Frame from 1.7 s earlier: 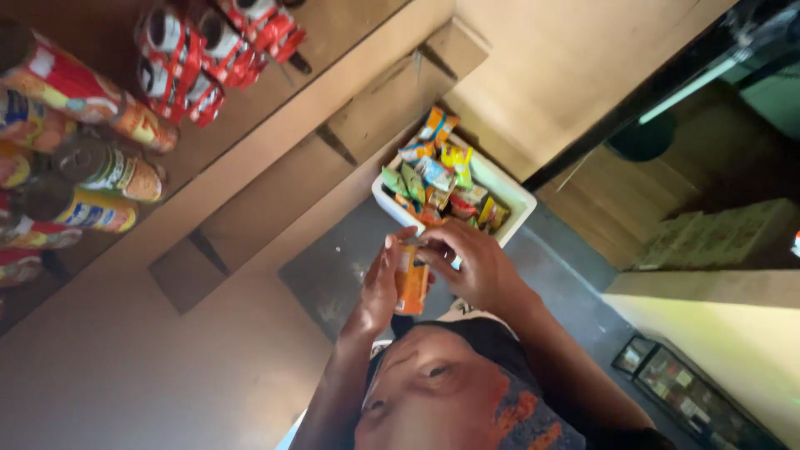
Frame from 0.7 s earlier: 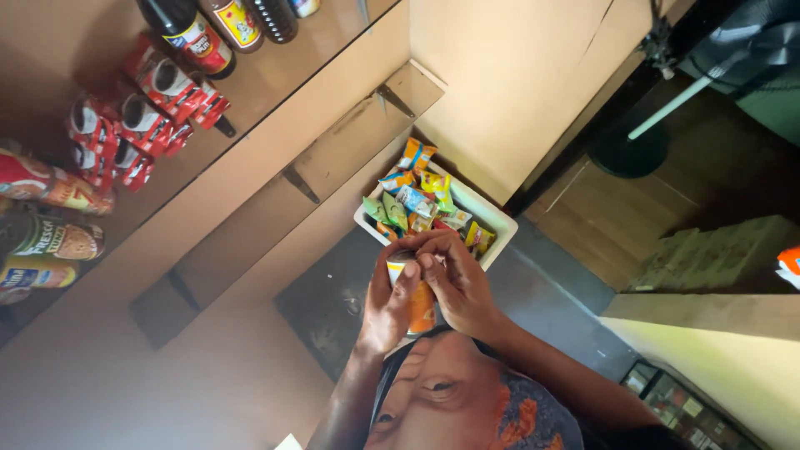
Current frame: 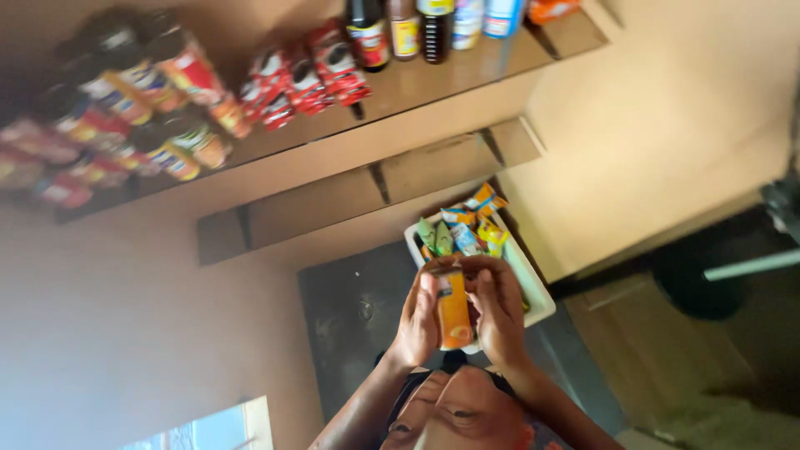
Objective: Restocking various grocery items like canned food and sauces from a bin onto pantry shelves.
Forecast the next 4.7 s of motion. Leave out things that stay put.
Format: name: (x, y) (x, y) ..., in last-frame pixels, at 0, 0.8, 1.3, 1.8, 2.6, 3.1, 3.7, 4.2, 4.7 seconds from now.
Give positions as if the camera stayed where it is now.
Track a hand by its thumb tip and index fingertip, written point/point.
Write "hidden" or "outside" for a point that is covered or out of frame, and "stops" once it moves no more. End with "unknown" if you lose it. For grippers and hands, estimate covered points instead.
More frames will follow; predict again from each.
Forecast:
yellow-orange Argentina can: (452, 307) (360, 257) (286, 244) (233, 186) (190, 48) (184, 61) (185, 66) (175, 64) (199, 64)
left hand: (427, 283)/(451, 259) (303, 244)/(324, 218) (234, 229)/(236, 211) (199, 197)/(143, 160) (199, 111)/(136, 76) (200, 108)/(142, 79) (202, 110)/(150, 83) (202, 111)/(156, 88) (298, 232)/(286, 222)
right hand: (482, 279)/(471, 267) (390, 248)/(343, 269) (298, 239)/(286, 237) (198, 219)/(184, 153) (140, 69)/outside (137, 78)/(141, 6) (148, 85)/(154, 11) (143, 90)/(150, 4) (371, 265)/(381, 242)

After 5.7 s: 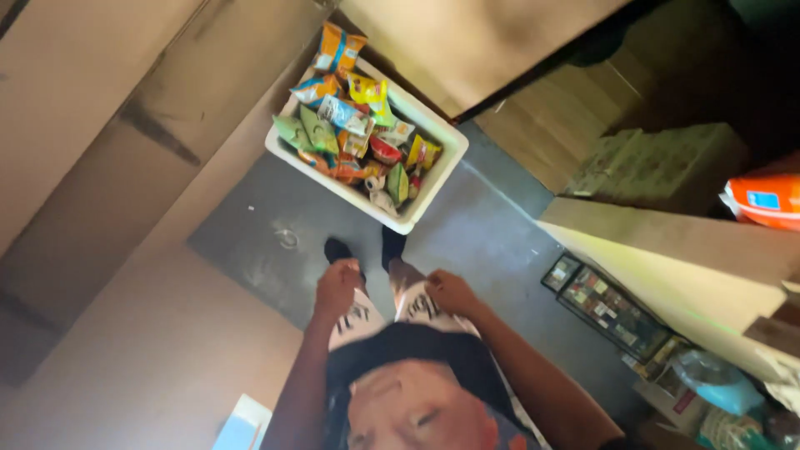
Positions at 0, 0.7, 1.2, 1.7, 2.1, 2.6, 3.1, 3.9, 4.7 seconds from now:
light blue and white pouch: (345, 116) (345, 116) (348, 126) (368, 186) (381, 205) (390, 243) (411, 248) (377, 238) (388, 243)
left hand: (354, 265)/(353, 260) (367, 203)/(368, 204) (363, 195)/(364, 193) (365, 176)/(356, 173) (370, 194)/(376, 204) (375, 216)/(377, 230) (400, 235)/(397, 228) (339, 238)/(357, 233) (379, 231)/(407, 236)
right hand: (426, 283)/(430, 276) (377, 157)/(381, 150) (363, 142)/(369, 127) (369, 199)/(371, 185) (383, 236)/(373, 221) (393, 281)/(387, 250) (430, 216)/(429, 211) (400, 240)/(403, 221) (409, 230)/(415, 217)

